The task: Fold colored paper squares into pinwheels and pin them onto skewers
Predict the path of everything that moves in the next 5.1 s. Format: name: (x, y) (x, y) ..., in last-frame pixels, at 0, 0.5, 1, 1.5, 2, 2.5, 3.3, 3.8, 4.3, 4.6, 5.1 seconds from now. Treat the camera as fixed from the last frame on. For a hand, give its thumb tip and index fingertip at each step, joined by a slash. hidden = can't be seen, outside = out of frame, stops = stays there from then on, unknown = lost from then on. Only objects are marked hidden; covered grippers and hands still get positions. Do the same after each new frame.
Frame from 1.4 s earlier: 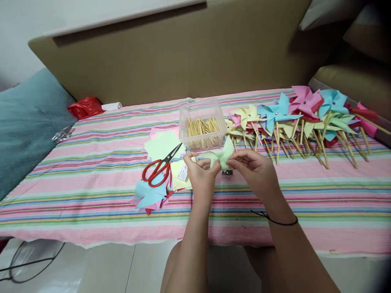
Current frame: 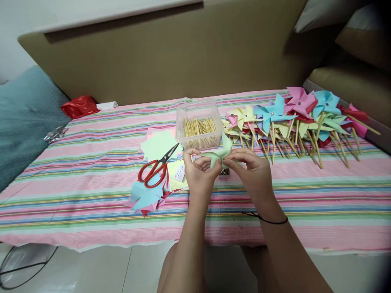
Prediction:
light green paper pinwheel: (221, 155) (223, 156) (225, 158) (226, 160) (226, 158) (212, 156) (191, 161) (174, 169) (175, 170) (174, 169) (178, 169)
left hand: (223, 159)/(199, 155) (224, 160)/(200, 156) (224, 162)/(202, 155) (225, 165)/(204, 155) (226, 162)/(203, 154) (212, 155)/(193, 151) (187, 159)/(176, 153) (165, 161)/(159, 159) (165, 162)/(159, 160) (166, 160)/(161, 158) (171, 162)/(164, 155)
right hand: (225, 160)/(225, 160) (226, 161)/(236, 151) (226, 163)/(242, 143) (227, 163)/(243, 143) (229, 161)/(245, 136) (233, 156)/(242, 141) (225, 146)/(225, 145) (191, 131)/(193, 128) unknown

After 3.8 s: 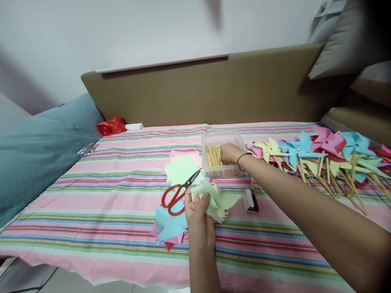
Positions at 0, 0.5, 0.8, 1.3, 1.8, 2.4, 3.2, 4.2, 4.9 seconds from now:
light green paper pinwheel: (213, 199) (216, 201) (217, 201) (222, 201) outside hidden hidden hidden hidden
wooden skewer: hidden hidden hidden (232, 132) (318, 222) hidden hidden hidden hidden
left hand: (206, 191)/(195, 186) (209, 193)/(197, 187) (211, 192)/(200, 186) (218, 195)/(205, 184) outside/(213, 247) unknown

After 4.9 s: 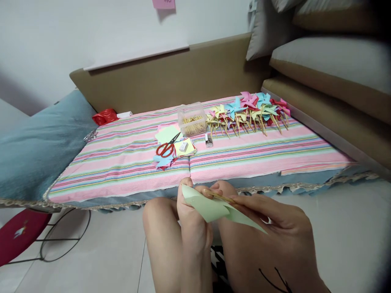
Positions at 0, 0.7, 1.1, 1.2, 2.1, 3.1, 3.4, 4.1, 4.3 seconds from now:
light green paper pinwheel: (218, 209) (214, 219) (210, 229) (209, 228) (213, 214) (213, 162) (214, 161) (215, 157) (211, 154)
wooden skewer: (232, 202) (226, 206) (222, 213) (222, 213) (228, 207) (228, 194) (228, 193) (226, 188) (224, 183)
metal thumbtack: hidden hidden hidden hidden hidden (213, 161) (213, 161) (215, 156) (211, 154)
left hand: (206, 191)/(192, 186) (195, 195)/(186, 186) (182, 196)/(185, 185) (183, 199)/(182, 188) (200, 196)/(185, 179) (210, 171)/(199, 168) (214, 171)/(203, 168) (226, 175)/(225, 174) (224, 173)/(225, 175)
right hand: (233, 203)/(227, 201) (235, 209)/(228, 203) (235, 213)/(225, 210) (235, 214)/(225, 213) (231, 211)/(222, 203) (231, 206)/(232, 215) (230, 205)/(232, 216) (227, 199)/(230, 210) (234, 193)/(227, 196)

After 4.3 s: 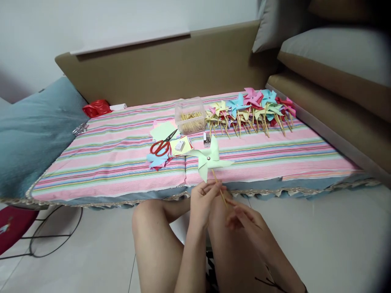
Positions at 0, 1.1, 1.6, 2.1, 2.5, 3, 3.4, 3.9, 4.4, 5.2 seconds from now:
light green paper pinwheel: (209, 159) (282, 100) (272, 95) (276, 98) stops
wooden skewer: (221, 191) (283, 125) (283, 106) (283, 110) stops
small white box: (180, 146) (180, 146) (180, 146) (180, 146) (180, 146) (180, 146) (178, 147) (160, 146) (159, 150) (166, 144)
left hand: (223, 183)/(224, 184) (217, 189)/(218, 187) unknown
right hand: (233, 206)/(224, 206) (283, 135)/(282, 139) (287, 103)/(289, 112) (286, 159)/(283, 159) (231, 207)/(230, 212) (195, 163)/(192, 164) (184, 153)/(181, 152) (183, 155)/(183, 155) (185, 153)/(185, 156) (188, 144)/(189, 147)

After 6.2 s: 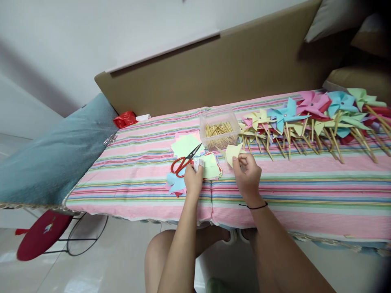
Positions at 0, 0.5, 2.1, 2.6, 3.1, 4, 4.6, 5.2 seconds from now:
yellow paper square with diagonal cuts: (234, 154) (232, 155) (227, 162) (232, 256) outside hidden hidden hidden
small white box: (199, 164) (209, 171) (212, 162) stops
left hand: (199, 165)/(198, 168) (210, 173)/(206, 175) (203, 169)/(207, 168) (230, 238)/(224, 214) unknown
right hand: (234, 158)/(236, 161) (233, 158)/(235, 162) (231, 172)/(233, 174) (254, 270)/(251, 257) outside/(331, 262) outside outside outside/(360, 290)

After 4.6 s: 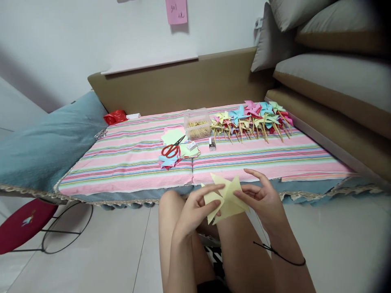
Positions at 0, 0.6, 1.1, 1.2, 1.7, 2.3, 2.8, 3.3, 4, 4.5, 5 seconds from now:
yellow paper square with diagonal cuts: (224, 199) (220, 190) (219, 190) (216, 189) (214, 192) (218, 191) (214, 195) (215, 188) (214, 198) (204, 187) (169, 157)
left hand: (222, 200)/(223, 183) (221, 193)/(220, 179) (219, 195)/(215, 178) (217, 193)/(212, 178) (212, 191)/(211, 181) (217, 190)/(201, 169) (213, 189)/(196, 173) (213, 187)/(193, 174) (206, 184)/(194, 175) (200, 186)/(189, 174) (165, 158)/(156, 155)
right hand: (237, 190)/(244, 170) (234, 188)/(242, 170) (234, 187)/(241, 169) (234, 187)/(238, 170) (231, 198)/(227, 197) (224, 191)/(229, 188) (223, 191)/(225, 195) (220, 187)/(235, 174) (219, 193)/(229, 174) (214, 183)/(224, 171) (195, 164)/(200, 160)

